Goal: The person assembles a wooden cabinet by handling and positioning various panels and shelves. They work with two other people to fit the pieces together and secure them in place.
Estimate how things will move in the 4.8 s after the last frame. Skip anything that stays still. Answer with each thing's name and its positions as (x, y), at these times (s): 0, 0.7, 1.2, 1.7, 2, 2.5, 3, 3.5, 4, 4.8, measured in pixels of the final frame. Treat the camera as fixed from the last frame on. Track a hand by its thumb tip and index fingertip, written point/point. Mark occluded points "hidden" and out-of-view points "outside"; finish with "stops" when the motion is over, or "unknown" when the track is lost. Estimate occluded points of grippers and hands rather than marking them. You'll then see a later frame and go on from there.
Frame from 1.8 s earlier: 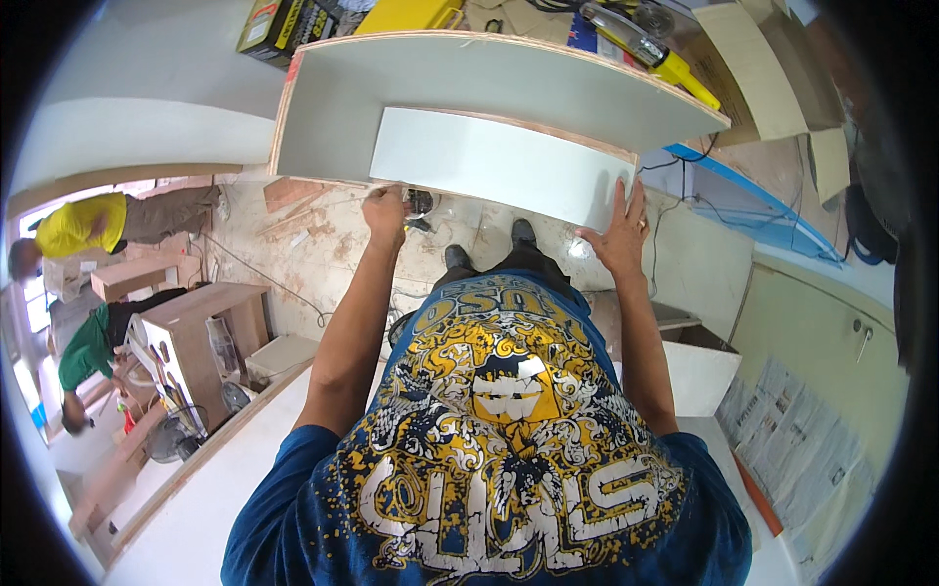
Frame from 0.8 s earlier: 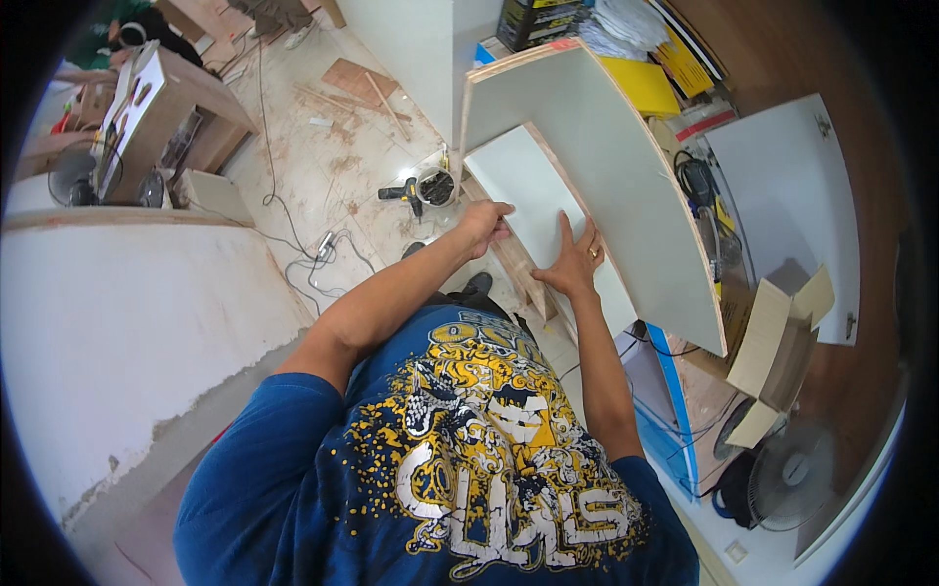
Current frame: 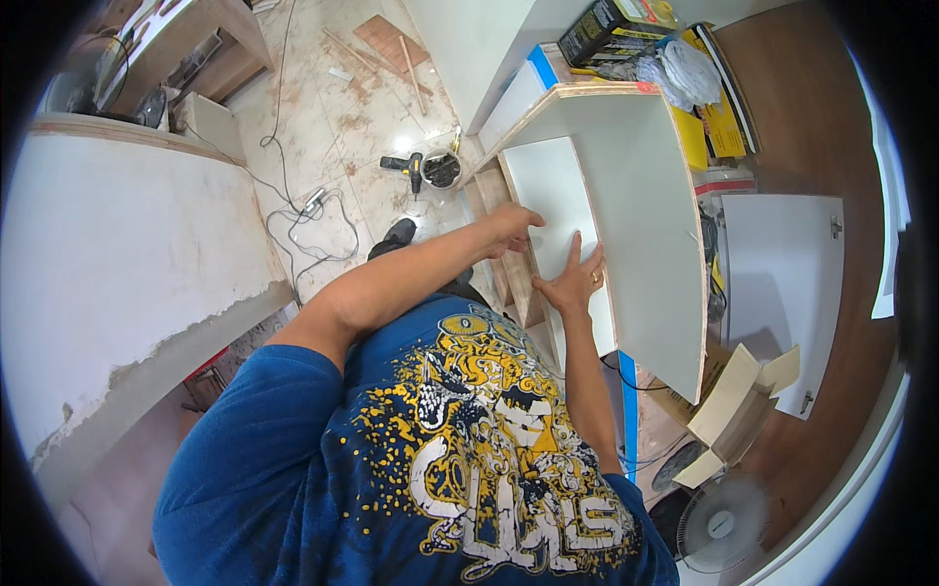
white laminated shelf panel: (565, 237) (562, 240) (563, 259) (559, 261) (558, 256) (568, 258) (561, 258) (563, 263) (560, 263) (525, 226)
left hand: (544, 220)/(535, 218) (514, 189)/(503, 186) (498, 147)/(495, 136) (499, 142)/(495, 132) (491, 131)/(490, 123) (500, 134)/(499, 124) (501, 138)/(494, 130) (495, 139)/(488, 132) (486, 134)/(484, 127) (476, 129)/(477, 123)
right hand: (538, 281)/(582, 233) (534, 278)/(576, 233) (575, 347)/(593, 356) (546, 354)/(579, 357) (545, 357)/(572, 355) (554, 358)/(574, 356) (550, 357)/(572, 356) (548, 356)/(561, 359) (547, 353)/(561, 358) (584, 373)/(582, 373)

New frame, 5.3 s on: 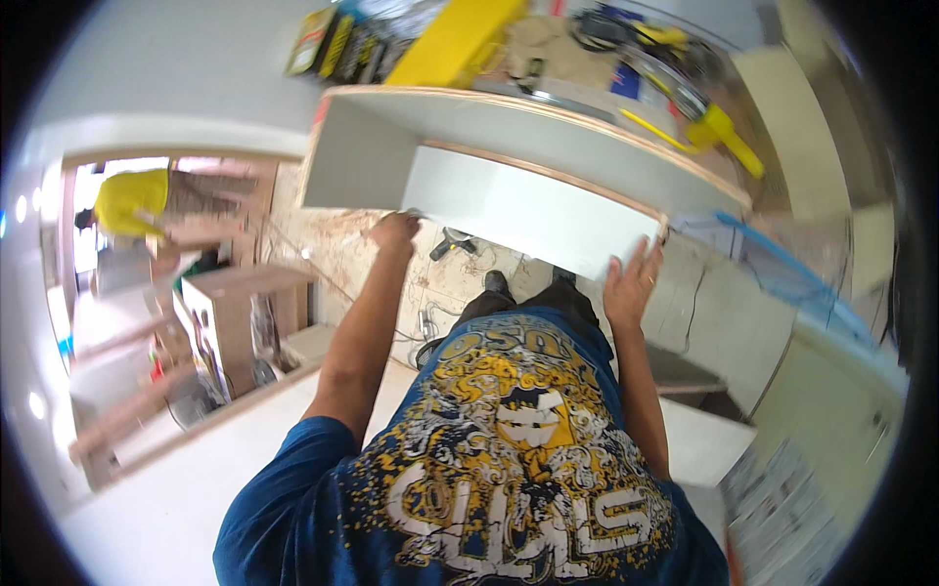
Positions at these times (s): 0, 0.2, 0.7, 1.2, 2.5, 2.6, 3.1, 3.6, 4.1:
white laminated shelf panel: (528, 214) (532, 208) (539, 202) (539, 225) (522, 193) (528, 196) (508, 222) (525, 247) (561, 148)
left hand: (411, 207)/(410, 204) (423, 209)/(422, 210) (427, 205)/(429, 208) (418, 214)/(417, 216) (510, 238)/(515, 228) (513, 228)/(519, 222) (485, 244)/(504, 248) (484, 265)/(508, 265) (462, 259)/(481, 225)
right hand: (618, 262)/(650, 240) (620, 265)/(650, 241) (553, 200)/(570, 170) (476, 181)/(479, 157) (473, 203)/(481, 146) (473, 200)/(481, 143) (456, 212)/(438, 181) (435, 245)/(408, 215) (589, 215)/(621, 143)

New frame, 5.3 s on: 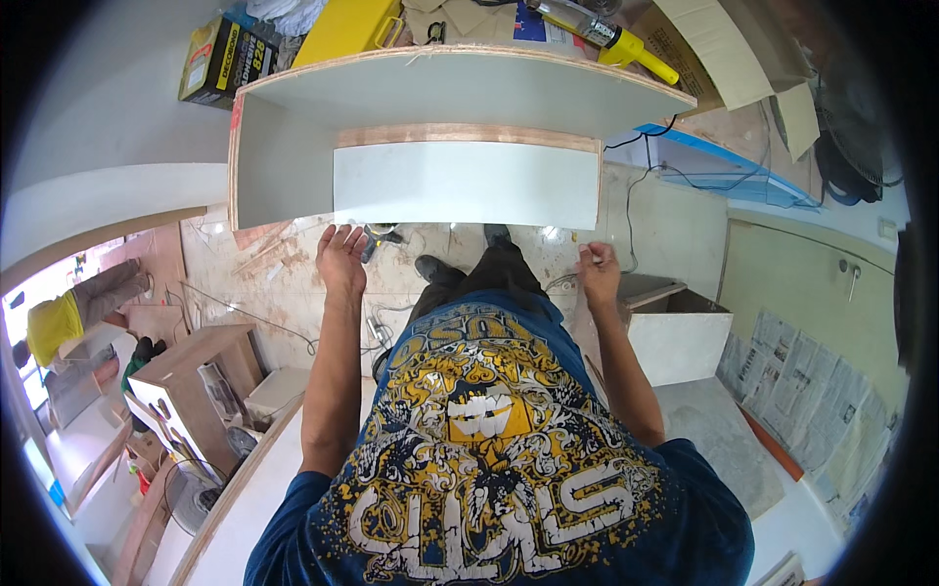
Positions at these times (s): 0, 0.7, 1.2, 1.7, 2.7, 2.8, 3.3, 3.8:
white laminated shelf panel: (469, 182) (467, 168) (460, 161) (470, 147) (477, 146) (477, 148) (468, 153) (470, 157)
left hand: (342, 231)/(335, 225) (343, 212)/(335, 212) (354, 214)/(344, 210) (346, 211)/(335, 190) (345, 201)/(338, 200) (345, 202)/(339, 201) (367, 202)/(379, 203) (391, 195)/(397, 201)
right hand: (577, 246)/(587, 242) (573, 219)/(595, 199) (581, 215)/(598, 198) (592, 175)/(616, 164) (589, 174)/(613, 165) (593, 177)/(616, 167) (577, 216)/(593, 169) (579, 218)/(592, 181)

